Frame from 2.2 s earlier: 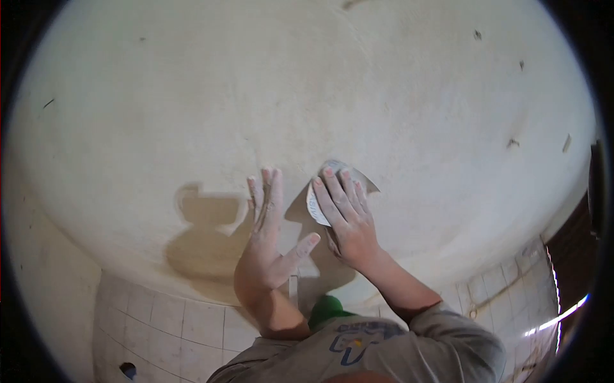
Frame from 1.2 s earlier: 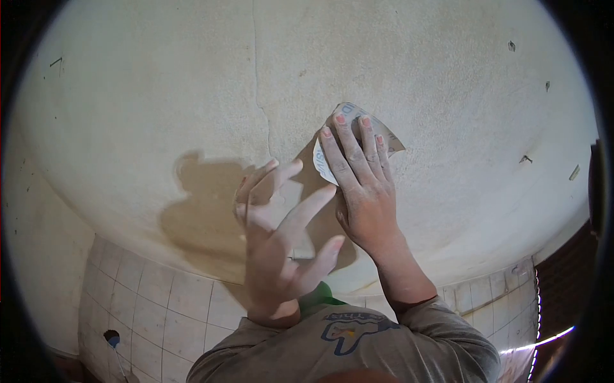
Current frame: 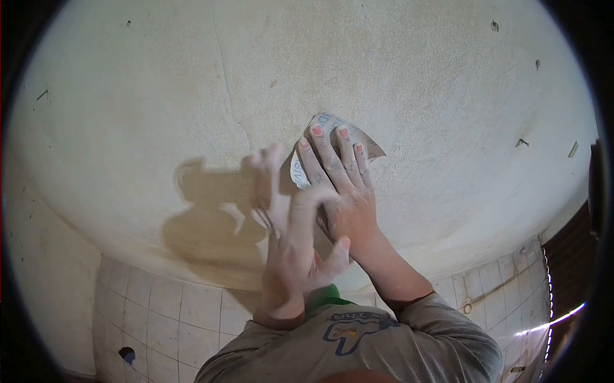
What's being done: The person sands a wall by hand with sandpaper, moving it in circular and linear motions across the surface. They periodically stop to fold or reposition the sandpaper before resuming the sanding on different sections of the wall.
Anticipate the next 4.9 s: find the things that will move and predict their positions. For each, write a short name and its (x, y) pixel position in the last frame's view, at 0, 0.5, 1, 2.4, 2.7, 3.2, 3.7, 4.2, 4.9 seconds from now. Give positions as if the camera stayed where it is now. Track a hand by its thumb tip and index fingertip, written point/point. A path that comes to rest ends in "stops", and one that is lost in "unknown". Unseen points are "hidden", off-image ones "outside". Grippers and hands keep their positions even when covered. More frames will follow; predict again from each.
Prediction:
sandpaper sheet: (332, 150) (331, 150) (379, 134) (337, 147) (380, 131) (415, 148) (417, 146) (345, 171) (463, 123)
left hand: (352, 230)/(326, 190) (347, 219)/(331, 188) (295, 244)/(285, 231) (304, 206)/(246, 158) (302, 213)/(245, 159) (306, 226)/(243, 156) (315, 225)/(261, 162) (324, 227)/(259, 162) (291, 218)/(271, 173)
right hand: (308, 189)/(301, 141) (303, 186)/(299, 141) (360, 167)/(368, 111) (333, 182)/(316, 135) (352, 167)/(365, 107) (389, 171)/(405, 132) (393, 170)/(407, 126) (331, 192)/(321, 158) (432, 154)/(450, 110)

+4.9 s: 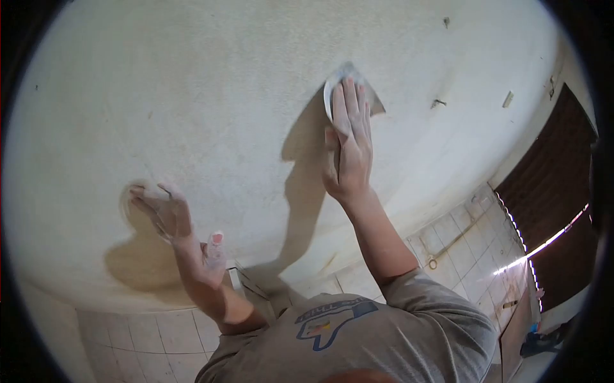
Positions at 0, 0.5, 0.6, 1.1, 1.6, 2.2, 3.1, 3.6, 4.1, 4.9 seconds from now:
sandpaper sheet: (350, 97) (316, 152) (311, 145) (258, 176) (255, 151) (295, 134) (303, 131) (297, 134) (256, 131) (248, 165)
left hand: (204, 228)/(176, 191) (215, 221)/(170, 182) (217, 218)/(170, 179) (211, 220)/(164, 178) (203, 221)/(160, 183) (192, 211)/(147, 175) (197, 211)/(146, 176) (199, 209)/(152, 184) (205, 206)/(148, 174) (210, 209)/(147, 173)
right hand: (324, 135)/(330, 88) (299, 181)/(298, 139) (296, 177)/(297, 134) (252, 204)/(240, 167) (240, 183)/(232, 140) (273, 161)/(276, 114) (292, 171)/(278, 124) (289, 171)/(275, 125) (255, 163)/(224, 127) (259, 196)/(224, 159)

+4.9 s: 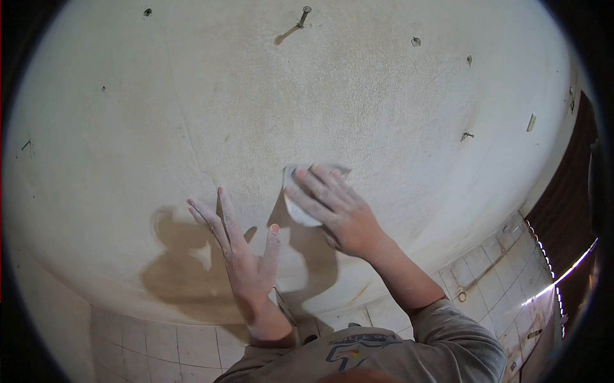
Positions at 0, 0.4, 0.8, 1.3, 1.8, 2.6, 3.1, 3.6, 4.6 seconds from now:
sandpaper sheet: (311, 191) (282, 188) (305, 161) (394, 144) (391, 150) (279, 151) (284, 201) (265, 205) (273, 169)
left hand: (275, 226)/(221, 189) (276, 230)/(221, 191) (279, 232)/(219, 192) (280, 223)/(208, 192) (281, 223)/(209, 193) (246, 256)/(180, 207) (249, 262)/(188, 206) (258, 258)/(196, 205) (258, 248)/(201, 199)
right hand: (317, 219)/(292, 184) (290, 215)/(257, 184) (305, 189)/(286, 148) (377, 169)/(379, 131) (373, 178)/(376, 140) (276, 181)/(253, 143) (281, 222)/(261, 193) (263, 225)/(242, 199) (272, 203)/(246, 165)

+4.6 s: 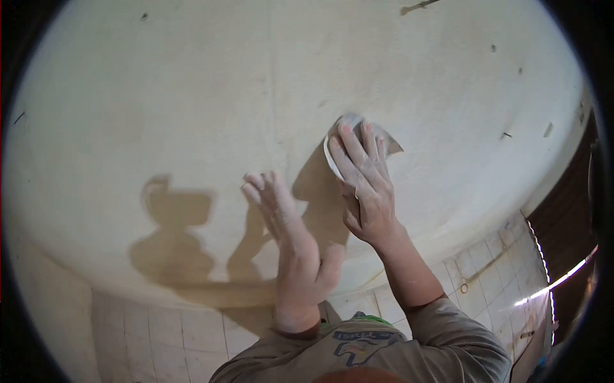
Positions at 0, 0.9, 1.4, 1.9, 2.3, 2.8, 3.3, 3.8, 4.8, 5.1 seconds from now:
sandpaper sheet: (358, 146) (380, 169) (377, 163) (397, 172) (363, 154) (424, 126) (421, 156) (419, 167) (393, 196) (446, 154)
left hand: (349, 236)/(270, 177) (354, 233)/(262, 180) (299, 243)/(246, 173) (332, 285)/(239, 184) (340, 240)/(246, 182) (341, 231)/(249, 179) (347, 235)/(251, 182) (349, 225)/(254, 182) (353, 219)/(295, 174) (357, 223)/(303, 172)
right hand: (346, 184)/(332, 139) (364, 192)/(365, 156) (363, 189)/(360, 149) (375, 195)/(384, 161) (350, 195)/(339, 146) (401, 145)/(404, 107) (401, 179)/(408, 144) (396, 191)/(403, 155) (382, 219)/(381, 185) (423, 176)/(439, 141)

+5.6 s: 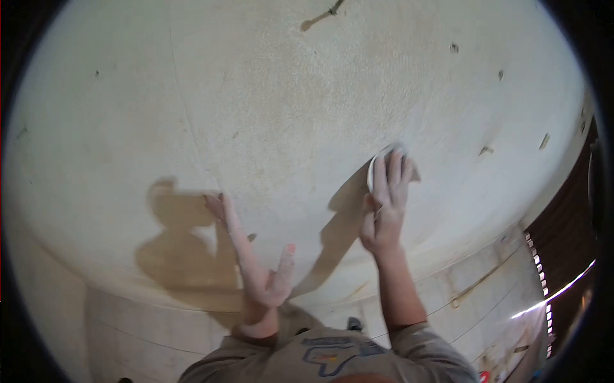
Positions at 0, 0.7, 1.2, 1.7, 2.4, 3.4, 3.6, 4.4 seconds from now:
sandpaper sheet: (392, 169) (359, 183) (357, 182) (356, 163) (309, 205) (429, 156) (398, 201) (408, 157)
left hand: (290, 245)/(225, 200) (287, 228)/(224, 189) (282, 242)/(234, 203) (260, 297)/(232, 253) (204, 248)/(208, 239) (259, 216)/(256, 210) (248, 217)/(243, 212) (231, 226)/(233, 215)
right hand: (368, 197)/(373, 160) (346, 206)/(342, 172) (351, 208)/(341, 171) (344, 194)/(342, 150) (297, 227)/(298, 193) (409, 177)/(419, 146) (387, 215)/(392, 191) (385, 172)/(398, 142)

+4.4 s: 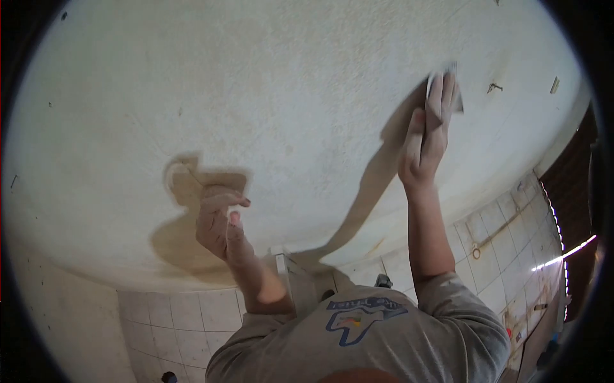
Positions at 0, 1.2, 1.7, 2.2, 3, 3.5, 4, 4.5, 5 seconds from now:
sandpaper sheet: (442, 94) (369, 139) (375, 155) (361, 176) (405, 211) (439, 219) (416, 147) (426, 132) (397, 182)
left hand: (234, 213)/(236, 196) (204, 200)/(223, 199) (216, 195)/(235, 196) (228, 210)/(248, 210) (403, 211)/(406, 217) (428, 234)/(421, 229) (421, 164)/(423, 137) (436, 175)/(434, 141) (405, 195)/(401, 167)
right hand: (416, 114)/(428, 76) (353, 168)/(348, 126) (358, 179)/(360, 140) (355, 199)/(348, 168) (409, 226)/(398, 210) (453, 215)/(444, 216) (450, 232)/(444, 228) (433, 247)/(427, 248) (427, 232)/(424, 232)

